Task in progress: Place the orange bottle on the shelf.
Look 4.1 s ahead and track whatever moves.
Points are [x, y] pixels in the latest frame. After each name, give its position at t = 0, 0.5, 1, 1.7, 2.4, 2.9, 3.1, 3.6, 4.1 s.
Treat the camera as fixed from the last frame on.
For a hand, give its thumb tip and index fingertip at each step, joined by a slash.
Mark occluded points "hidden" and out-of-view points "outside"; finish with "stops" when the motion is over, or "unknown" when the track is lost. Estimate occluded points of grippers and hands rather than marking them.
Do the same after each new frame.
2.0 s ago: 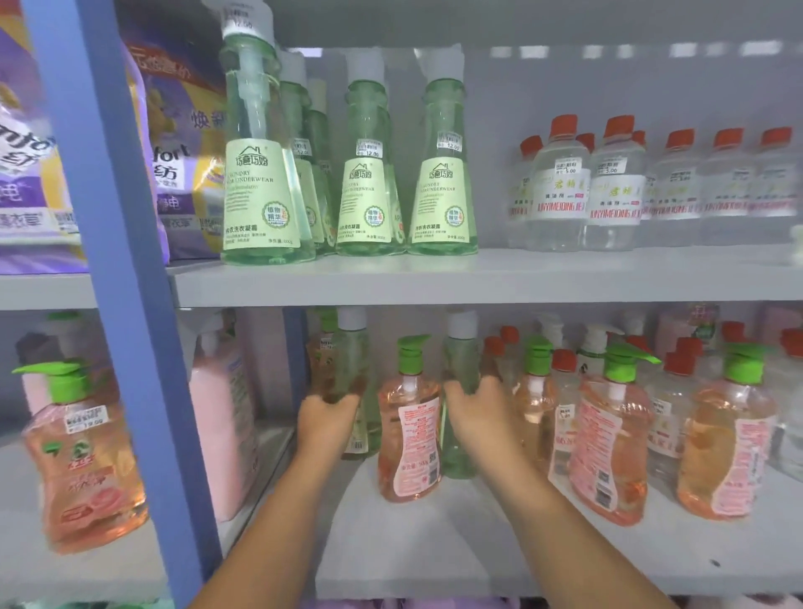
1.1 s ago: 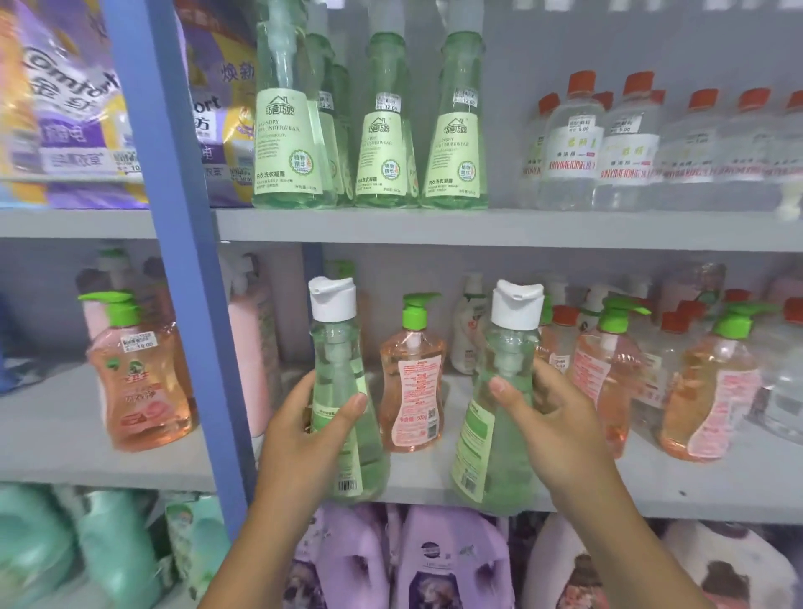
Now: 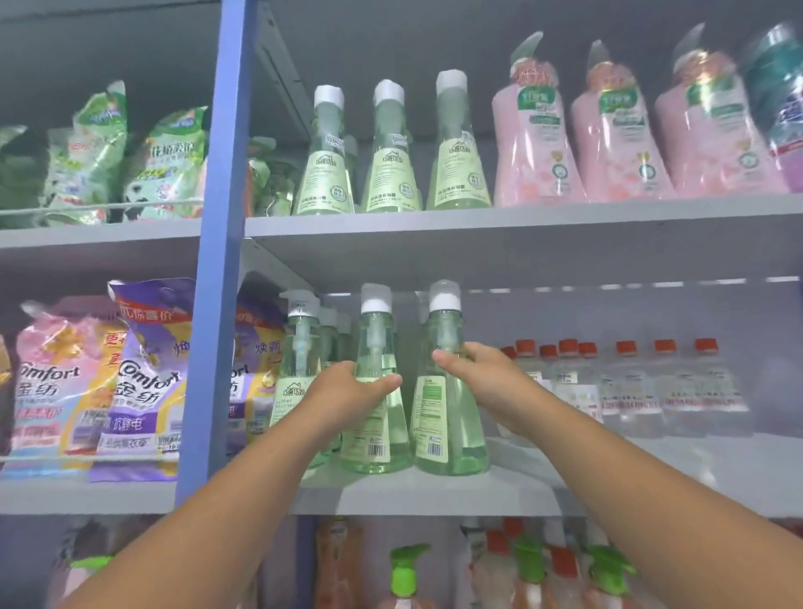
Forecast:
orange soap pump bottle: [404, 593] [404, 593] [404, 593] [404, 593] [404, 593] [404, 593] [404, 593] outside outside
orange soap pump bottle: [529, 588] [529, 588] [529, 588] [529, 588] [529, 588] [529, 588] [529, 588] outside outside
left hand: [400, 369]/[349, 357] [396, 337]/[356, 338] [395, 329]/[365, 335] [386, 340]/[370, 334] [303, 326]/[290, 306] [321, 405]/[304, 373] outside/[371, 588] outside outside/[407, 592]
right hand: [431, 348]/[433, 353] [417, 335]/[456, 335] [427, 332]/[432, 339] [418, 337]/[439, 342] [424, 350]/[437, 358] [457, 378]/[465, 352] outside outside outside/[487, 608]

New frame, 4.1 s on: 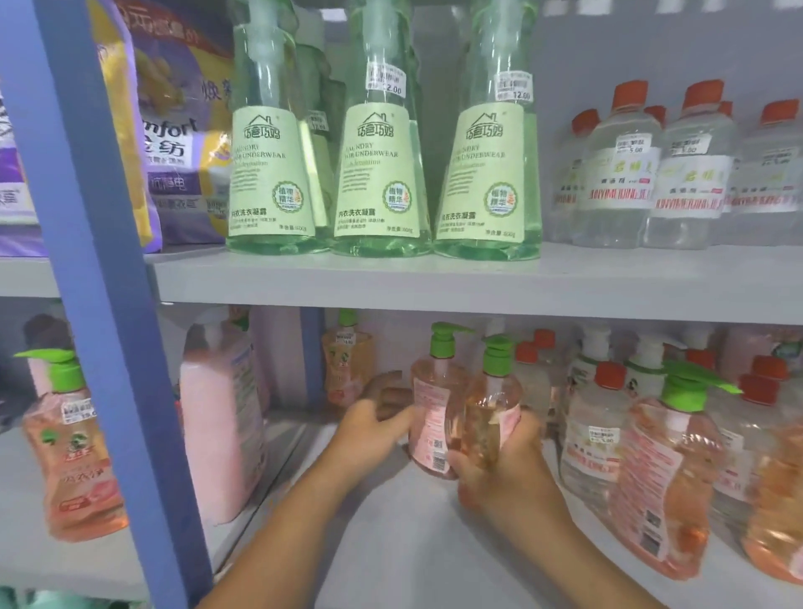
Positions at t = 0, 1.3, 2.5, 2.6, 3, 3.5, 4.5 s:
orange soap pump bottle: [438, 408] [354, 387] [342, 375] stops
orange soap pump bottle: [491, 414] [431, 382] [398, 370] [397, 370] [403, 366] stops
orange soap pump bottle: [665, 480] [665, 480] [665, 480] [665, 480] [665, 480] [659, 454] [374, 433]
orange soap pump bottle: [778, 502] [778, 502] [778, 502] [778, 502] [778, 502] [767, 475] [511, 456]
left hand: [419, 414]/[423, 394] [380, 420]/[350, 413] [352, 417]/[340, 408] [354, 416]/[339, 409] [431, 414]/[406, 419] [718, 525]/[660, 453] [364, 456]/[359, 427]
right hand: [449, 453]/[510, 412] [400, 425]/[426, 422] [401, 396]/[403, 394] [400, 395]/[401, 397] [495, 479]/[498, 445] [781, 527]/outside [471, 502]/[504, 456]

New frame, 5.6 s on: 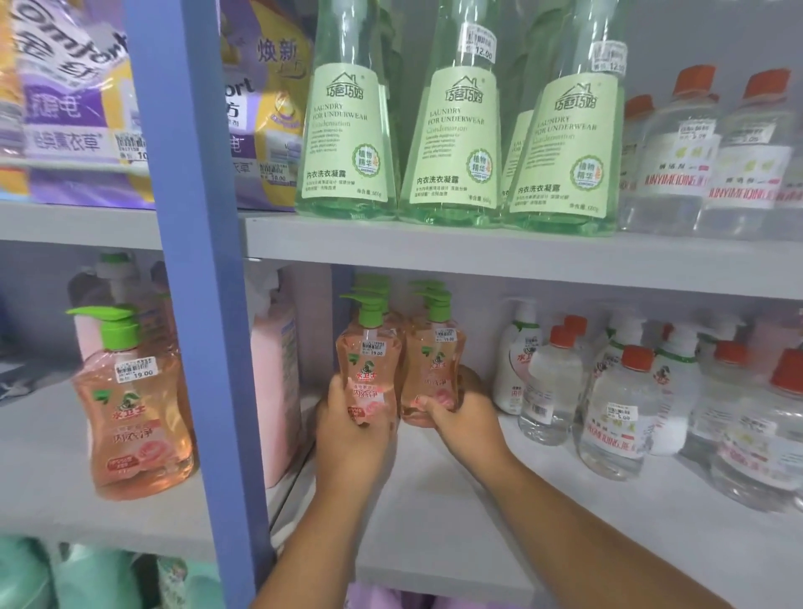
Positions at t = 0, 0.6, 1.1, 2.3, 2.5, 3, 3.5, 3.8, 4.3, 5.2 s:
orange soap pump bottle: [132, 414] [132, 414] [132, 414] [23, 410] [14, 415] outside [247, 590] [384, 510] [378, 412] [363, 384]
orange soap pump bottle: hidden hidden [172, 410] [199, 379] [185, 385] outside [424, 556] [492, 463] [447, 406] [432, 375]
left hand: [377, 406]/[366, 380] [388, 408]/[356, 375] [105, 556]/[56, 509] outside outside outside outside [346, 576]/[344, 517] [375, 437]/[388, 411] [390, 431]/[361, 399]
right hand: [421, 400]/[432, 378] [421, 400]/[440, 386] outside/[255, 535] [143, 377]/[209, 353] [136, 388]/[169, 372] outside/[33, 576] [318, 562]/[441, 543] [436, 469]/[505, 472] [420, 421]/[461, 384] [407, 414]/[445, 398]

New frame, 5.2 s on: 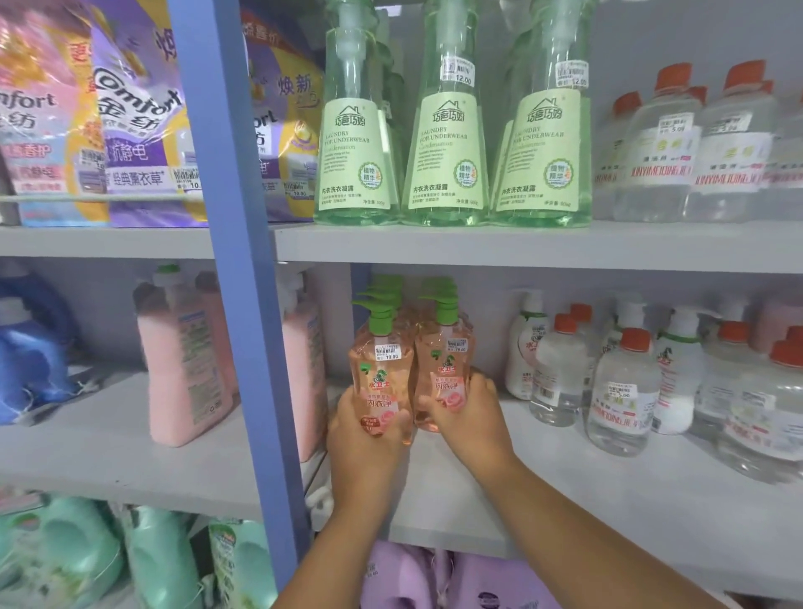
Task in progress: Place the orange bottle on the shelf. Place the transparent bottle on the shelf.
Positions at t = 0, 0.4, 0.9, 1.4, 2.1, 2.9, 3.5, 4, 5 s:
orange soap pump bottle: [381, 374] [386, 372] [383, 371] [367, 383] [367, 383] [367, 383] [367, 383] hidden hidden
clear bottle with red cap: [768, 412] [768, 412] [768, 412] [768, 412] outside [677, 441] [559, 384] stops
clear bottle with red cap: hidden hidden outside outside outside outside [647, 412] stops
clear bottle with red cap: hidden hidden hidden hidden [722, 387] [722, 387] [722, 387] [697, 391] [562, 471]
clear bottle with red cap: hidden hidden hidden hidden hidden outside outside outside [741, 453]
left hand: [405, 412]/[378, 384] [399, 405]/[372, 375] [410, 417]/[368, 383] [695, 420]/[678, 392] outside [690, 431]/[633, 370] [647, 394]/[609, 366] outside [665, 391]/[659, 382]
right hand: [421, 399]/[457, 385] [427, 396]/[456, 378] [468, 432]/[506, 403] outside outside outside/[791, 448] [689, 463]/[686, 425] outside [782, 387]/[774, 378]

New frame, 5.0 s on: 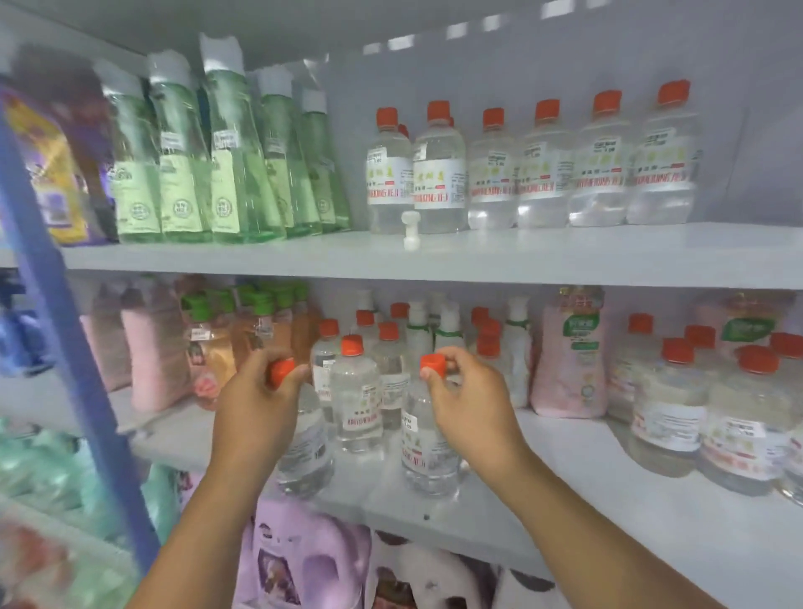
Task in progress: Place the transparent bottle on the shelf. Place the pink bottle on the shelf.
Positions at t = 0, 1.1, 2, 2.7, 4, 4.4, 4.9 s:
clear bottle with red cap: [299, 429] [301, 398] [301, 398] [301, 398] hidden hidden hidden
clear bottle with red cap: [430, 427] [408, 387] [408, 387] [408, 387] [408, 387] hidden hidden
clear bottle with red cap: [669, 408] [640, 444] [378, 419] stops
clear bottle with red cap: [793, 433] outside [445, 409] [445, 409] [445, 409] hidden hidden
clear bottle with red cap: [745, 421] [745, 421] [745, 421] [695, 445] [479, 443] stops
clear bottle with red cap: hidden [795, 380] [795, 380] [765, 415] [525, 422] stops
pink detergent pump bottle: [745, 326] [745, 326] [745, 326] [745, 326] [744, 356] [734, 366] outside
left hand: [306, 364]/[298, 357] [665, 463]/[625, 402] [468, 457]/[436, 418] [736, 465]/[695, 418] [631, 367]/[556, 351] [607, 351]/[533, 335] [623, 373]/[548, 358]
right hand: [423, 369]/[425, 362] [787, 486]/outside [539, 433]/[557, 408] [742, 435]/[760, 422] [724, 379]/[755, 380] [702, 364]/[718, 367] [774, 393]/outside

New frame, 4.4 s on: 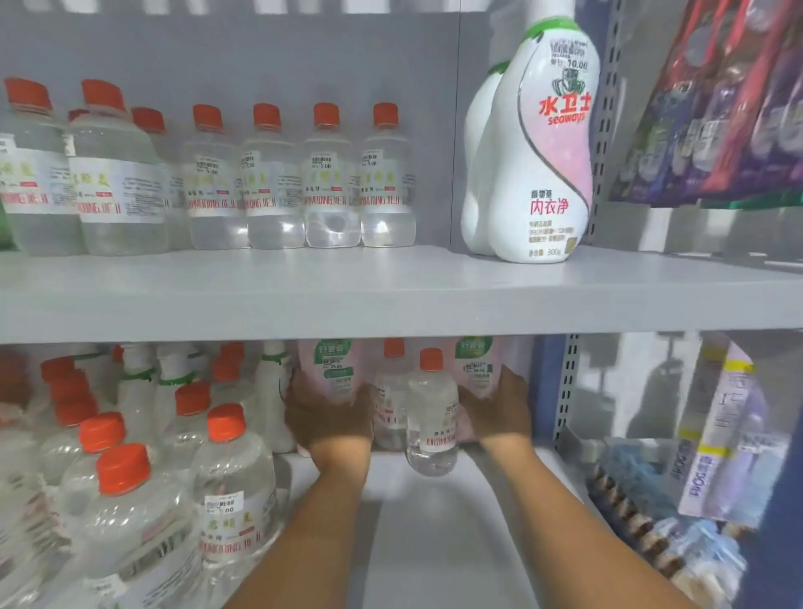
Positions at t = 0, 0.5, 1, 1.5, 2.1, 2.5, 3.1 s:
pink detergent pump bottle: [333, 383] [336, 383] [390, 479] outside hidden hidden outside
pink detergent pump bottle: [474, 380] [514, 390] [524, 475] [411, 571] outside outside outside
left hand: [368, 378]/[296, 368] [373, 402]/[304, 394] [432, 513]/[374, 450] outside unknown
right hand: [449, 382]/[466, 382] [493, 406]/[530, 404] [517, 535]/[519, 471] outside/[406, 573] unknown

